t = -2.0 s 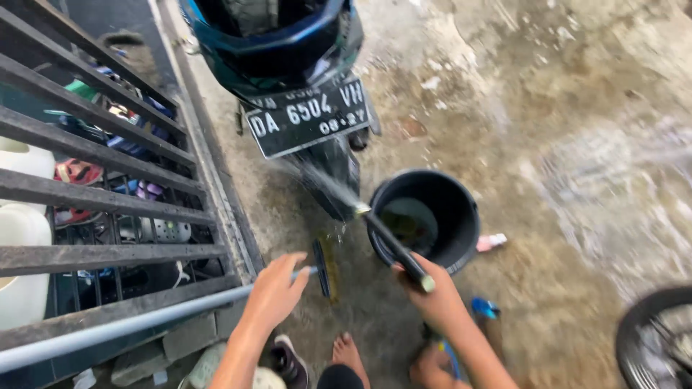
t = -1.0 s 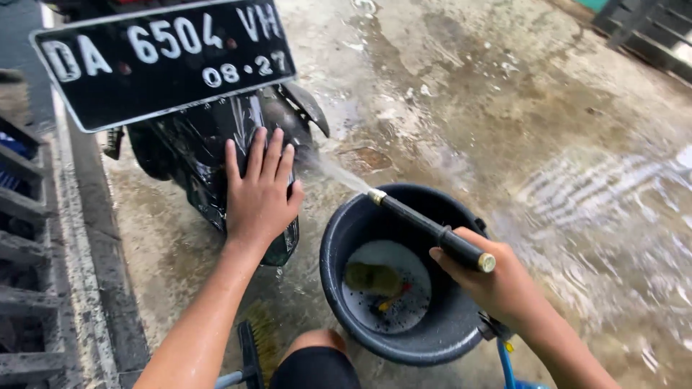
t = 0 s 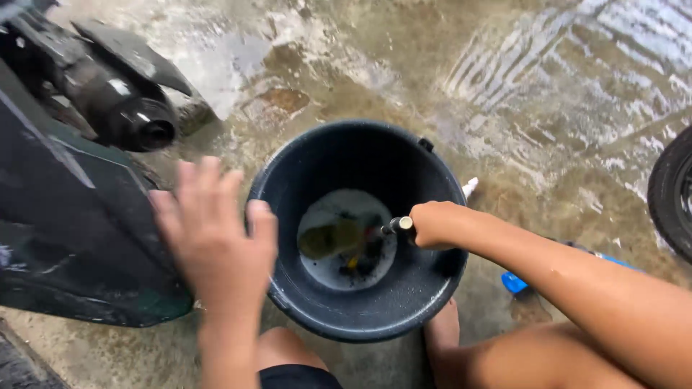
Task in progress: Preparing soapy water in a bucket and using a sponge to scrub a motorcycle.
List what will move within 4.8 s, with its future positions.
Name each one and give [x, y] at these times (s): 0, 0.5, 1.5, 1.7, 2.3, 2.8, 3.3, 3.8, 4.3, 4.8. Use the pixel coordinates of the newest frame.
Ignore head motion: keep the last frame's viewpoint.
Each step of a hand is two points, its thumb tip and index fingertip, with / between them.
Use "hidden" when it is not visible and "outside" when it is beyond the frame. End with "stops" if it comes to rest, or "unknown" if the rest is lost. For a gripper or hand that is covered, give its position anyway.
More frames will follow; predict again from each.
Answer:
black hose spray gun with brass tip: [401, 226] [405, 232] [386, 218] [386, 218] [386, 214] [388, 212] stops
black plastic bucket: [357, 230] [366, 222] [364, 211] stops
left hand: [253, 204]/[229, 174] [283, 204]/[250, 182] [279, 200]/[252, 178] [279, 200]/[253, 178] [277, 201]/[252, 178] [277, 200]/[252, 177] [280, 200]/[256, 179] stops
right hand: [416, 239]/[423, 235] [420, 243]/[429, 242] [379, 233]/[389, 217] [378, 232]/[390, 218] [376, 229]/[390, 217] [379, 226]/[382, 215] [375, 223]/[374, 211] [375, 224]/[374, 211] [372, 219]/[377, 207] [374, 218]/[391, 208]

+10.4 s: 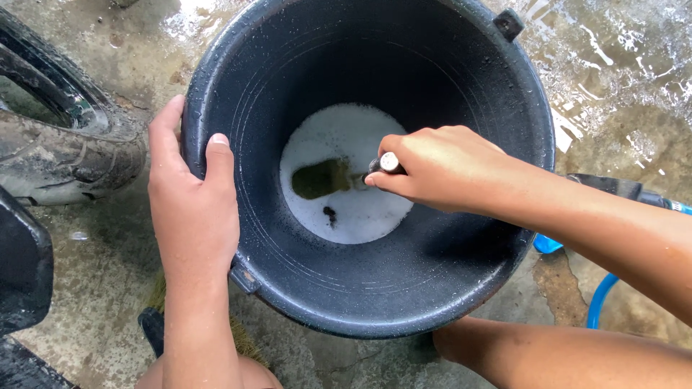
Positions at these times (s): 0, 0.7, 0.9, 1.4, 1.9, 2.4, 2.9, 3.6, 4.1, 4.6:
black hose spray gun with brass tip: [387, 163] [388, 157] [388, 157] [386, 161] [381, 165] [381, 161] [384, 161] [385, 178] [389, 172] [391, 173]
right hand: [373, 185]/[395, 169] [371, 176]/[385, 154] [367, 178]/[381, 158] [365, 186]/[371, 160] [366, 187]/[376, 161] [366, 182]/[378, 155] [368, 184]/[377, 155] [373, 199]/[374, 166] [378, 192]/[384, 164] [384, 188]/[415, 173]

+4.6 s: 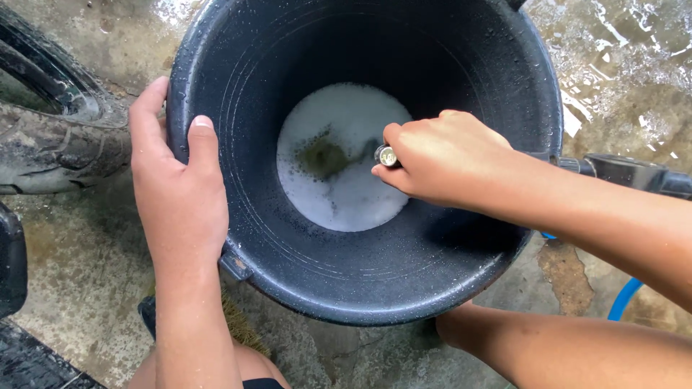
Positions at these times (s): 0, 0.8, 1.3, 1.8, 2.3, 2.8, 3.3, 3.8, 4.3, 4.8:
right hand: [380, 172]/[412, 156] [381, 170]/[409, 153] [378, 167]/[412, 159] [376, 167]/[410, 160] [374, 166]/[407, 151] [375, 166]/[417, 166] [374, 166]/[413, 160] [376, 164]/[412, 145] stops

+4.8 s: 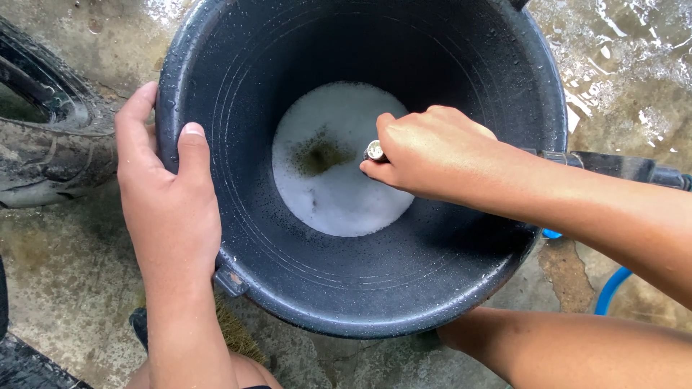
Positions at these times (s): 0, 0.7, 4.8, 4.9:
black plastic bucket: [359, 148] [361, 145] outside outside
right hand: [368, 166]/[405, 149] [375, 166]/[417, 156] unknown

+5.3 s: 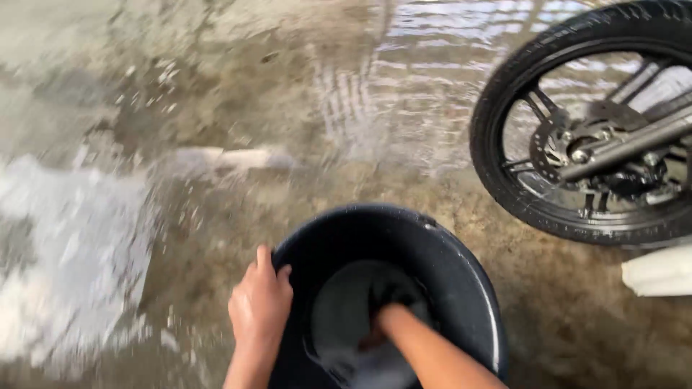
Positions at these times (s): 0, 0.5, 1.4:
black plastic bucket: [384, 303] [351, 242] [338, 227]
left hand: [288, 269]/[269, 258] [294, 237]/[281, 224] [297, 207]/[293, 199]
right hand: [357, 331]/[367, 301] [333, 311]/[343, 290] [361, 312]/[363, 294]

